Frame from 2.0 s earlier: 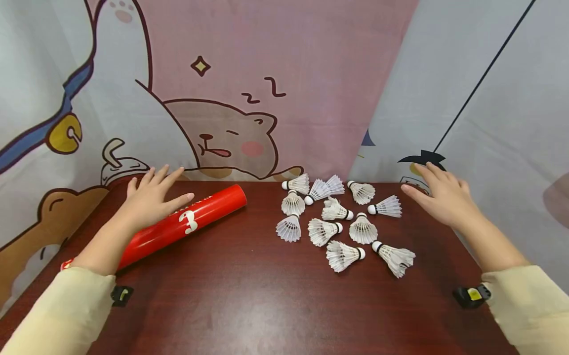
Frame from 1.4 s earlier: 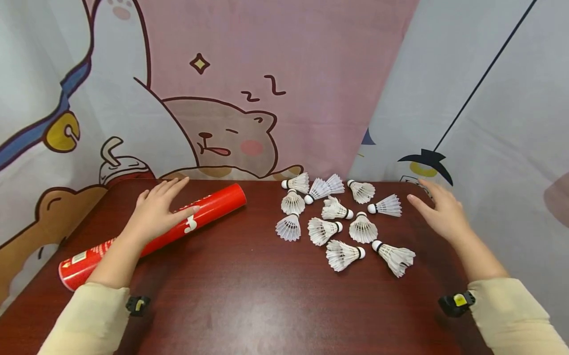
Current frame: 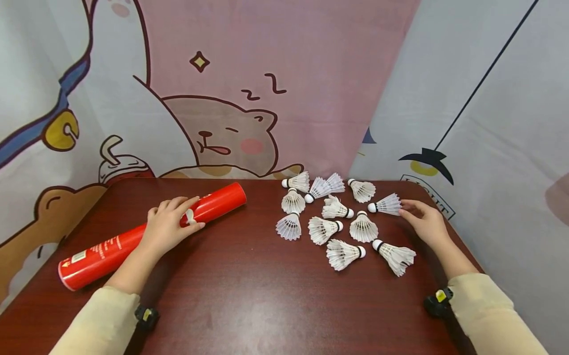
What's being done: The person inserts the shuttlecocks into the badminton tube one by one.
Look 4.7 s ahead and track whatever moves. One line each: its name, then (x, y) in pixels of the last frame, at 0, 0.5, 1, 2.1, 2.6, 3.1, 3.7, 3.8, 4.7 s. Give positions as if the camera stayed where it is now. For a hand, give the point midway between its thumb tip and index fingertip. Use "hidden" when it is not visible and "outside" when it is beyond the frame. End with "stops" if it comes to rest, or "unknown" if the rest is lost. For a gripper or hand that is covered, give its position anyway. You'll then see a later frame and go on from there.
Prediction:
red badminton tube: (155, 235) (155, 234) (155, 234) (175, 231) (183, 232) (186, 235) stops
white plastic shuttlecock: (386, 205) (385, 206) (387, 207) (397, 203) (386, 200) (364, 200) (328, 198) (322, 200) (292, 210)
left hand: (206, 212) (205, 214) (203, 214) (220, 218) (224, 224) (227, 230) (230, 232) stops
right hand: (409, 205) (406, 206) (407, 208) (419, 208) (409, 207) (388, 208) (352, 208) (345, 208) (308, 216)

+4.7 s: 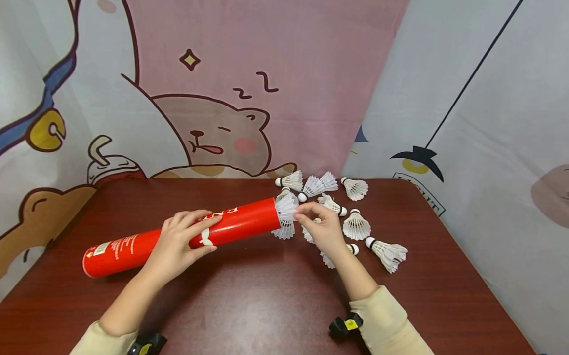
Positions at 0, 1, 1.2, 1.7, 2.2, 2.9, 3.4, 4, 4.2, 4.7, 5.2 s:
right hand: (302, 215) (279, 221) (278, 223) (288, 220) (314, 219) (340, 232) (343, 243) (339, 249) stops

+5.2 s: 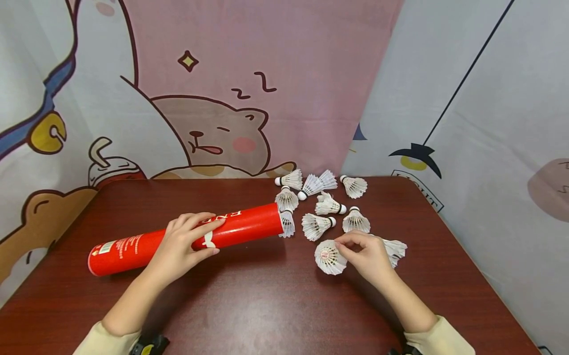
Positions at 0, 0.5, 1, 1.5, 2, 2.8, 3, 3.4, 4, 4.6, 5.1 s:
white feather shuttlecock: (331, 256) (329, 253) (330, 235) (319, 219) (306, 217) (291, 220) (289, 222) (288, 225) (288, 227) hidden hidden
right hand: (342, 246) (342, 238) (347, 221) (338, 207) (324, 205) (301, 211) (298, 213) (293, 218) (289, 222) (287, 222) (304, 215)

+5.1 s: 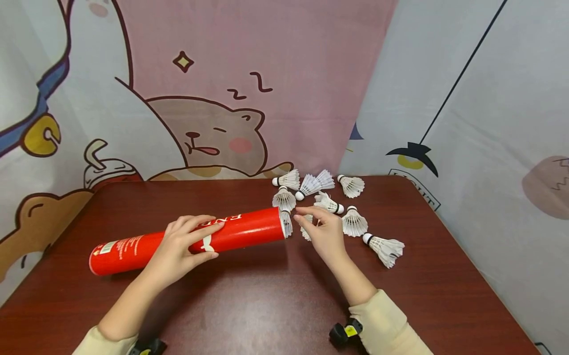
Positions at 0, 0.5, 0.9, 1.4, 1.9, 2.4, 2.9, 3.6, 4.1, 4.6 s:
white feather shuttlecock: (385, 248) (385, 248) (385, 248) (385, 248) (385, 248) (385, 248) (383, 250) (383, 250) (359, 237) (332, 228)
right hand: (302, 215) (327, 216) (358, 225) (391, 230) (408, 234) (410, 240) (403, 247) (402, 240) (382, 225) (355, 217)

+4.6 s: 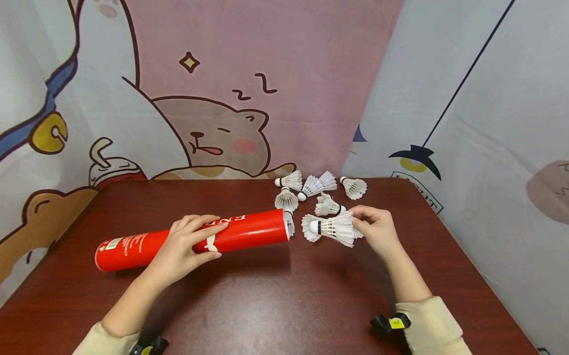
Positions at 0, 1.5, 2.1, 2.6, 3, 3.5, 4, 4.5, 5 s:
white feather shuttlecock: (335, 229) (292, 230) hidden hidden hidden hidden hidden hidden hidden
right hand: (357, 219) (300, 223) (291, 231) (294, 225) (306, 223) (340, 219) (367, 215) (371, 220) (376, 221)

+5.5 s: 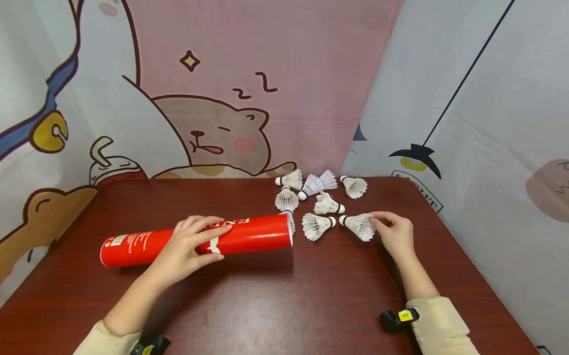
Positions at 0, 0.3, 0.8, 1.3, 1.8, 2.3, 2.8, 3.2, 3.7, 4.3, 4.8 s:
white feather shuttlecock: (358, 225) (354, 224) (339, 226) (324, 232) (308, 233) (299, 233) (295, 235) (293, 236) hidden hidden hidden
right hand: (378, 217) (375, 214) (362, 217) (345, 221) (326, 222) (310, 222) (301, 225) (297, 228) (295, 229) (296, 227) (298, 224)

